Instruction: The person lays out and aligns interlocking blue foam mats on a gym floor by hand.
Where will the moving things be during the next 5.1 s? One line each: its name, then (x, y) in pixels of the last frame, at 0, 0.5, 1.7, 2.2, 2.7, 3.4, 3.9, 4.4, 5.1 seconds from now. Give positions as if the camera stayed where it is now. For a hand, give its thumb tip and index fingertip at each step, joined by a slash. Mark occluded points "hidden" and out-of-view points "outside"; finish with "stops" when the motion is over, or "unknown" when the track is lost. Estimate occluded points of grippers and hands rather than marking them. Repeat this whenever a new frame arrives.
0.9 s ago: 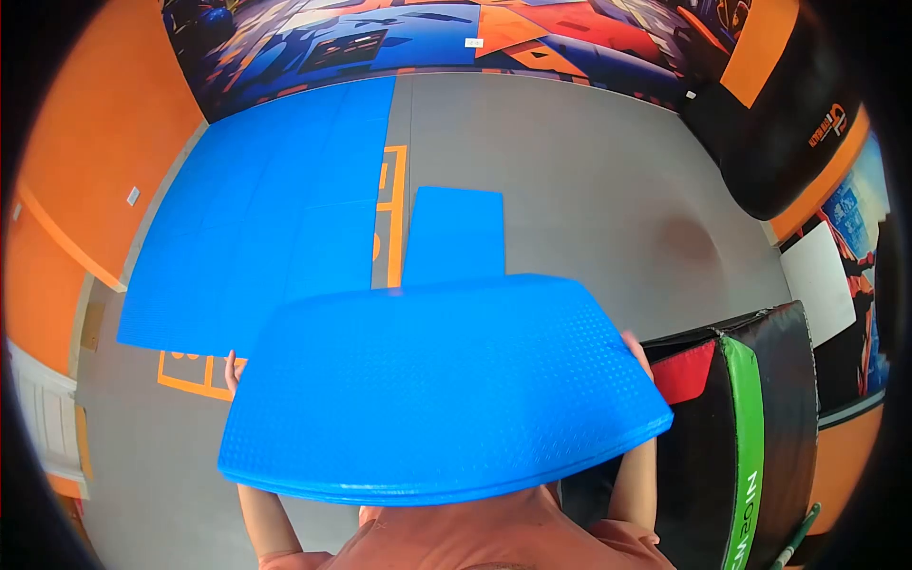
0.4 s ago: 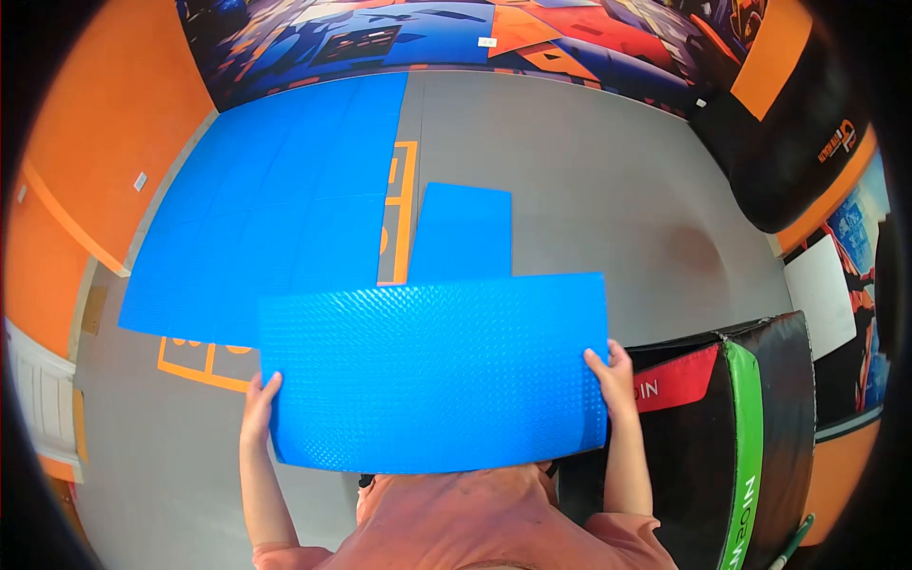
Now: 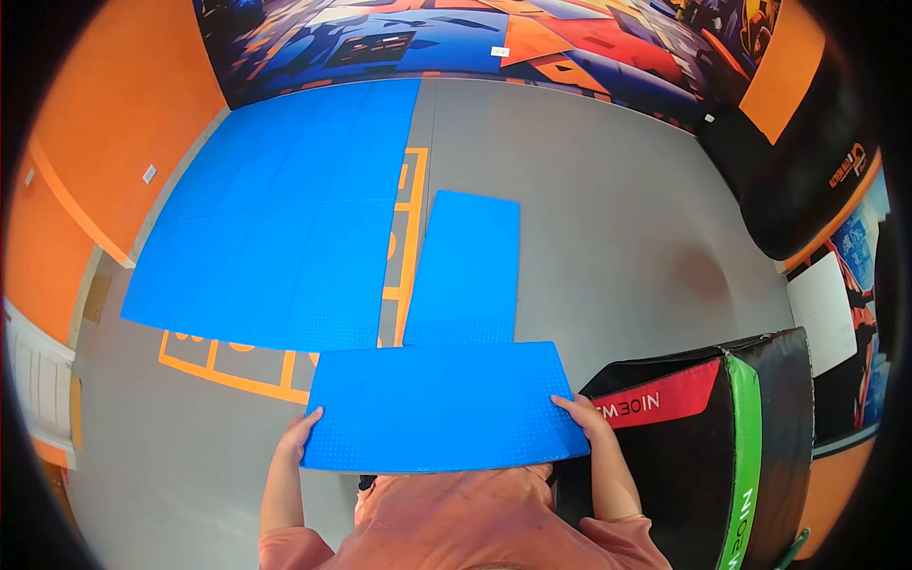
blue foam mat stack: (442, 408) (435, 379) (458, 303) (428, 170) (388, 83) outside outside outside outside
left hand: (324, 409)/(321, 415) (301, 397)/(295, 381) (316, 330)/(300, 326) (274, 225)/(255, 235) (291, 209)/(280, 219) outside outside outside outside
right hand: (551, 398)/(556, 398) (572, 386)/(579, 368) (567, 303)/(575, 296) (570, 158)/(569, 156) (511, 2)/(521, 1) (783, 36)/(785, 51) (767, 10)/(770, 25) outside outside/(752, 6)

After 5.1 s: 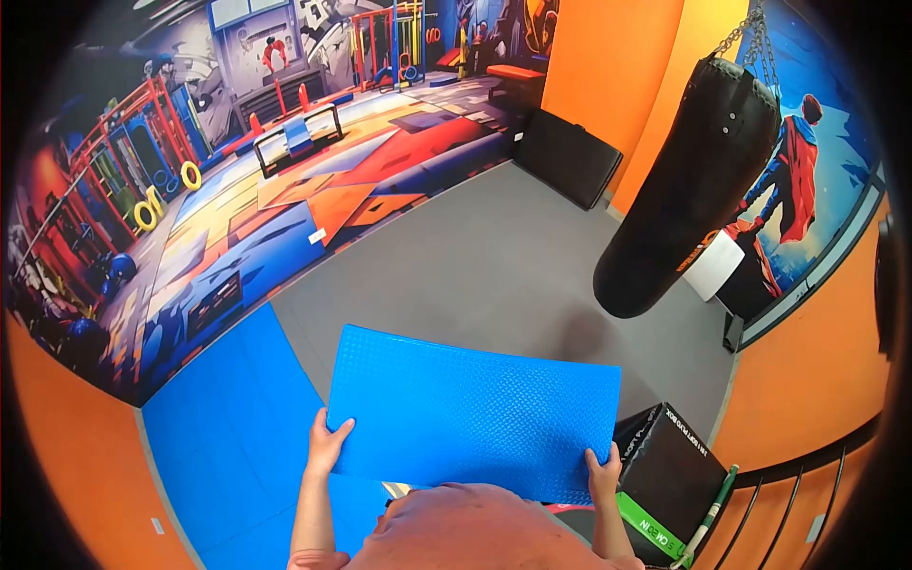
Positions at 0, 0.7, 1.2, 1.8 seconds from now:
blue foam mat stack: (473, 419) (460, 302) (454, 258) (439, 195)
left hand: (353, 420)/(342, 410) (344, 320)/(333, 316) (349, 263)/(343, 262) (327, 201)/(341, 207)
right hand: (589, 450)/(597, 444) (561, 327)/(567, 319) (552, 276)/(557, 271) (527, 219)/(533, 218)

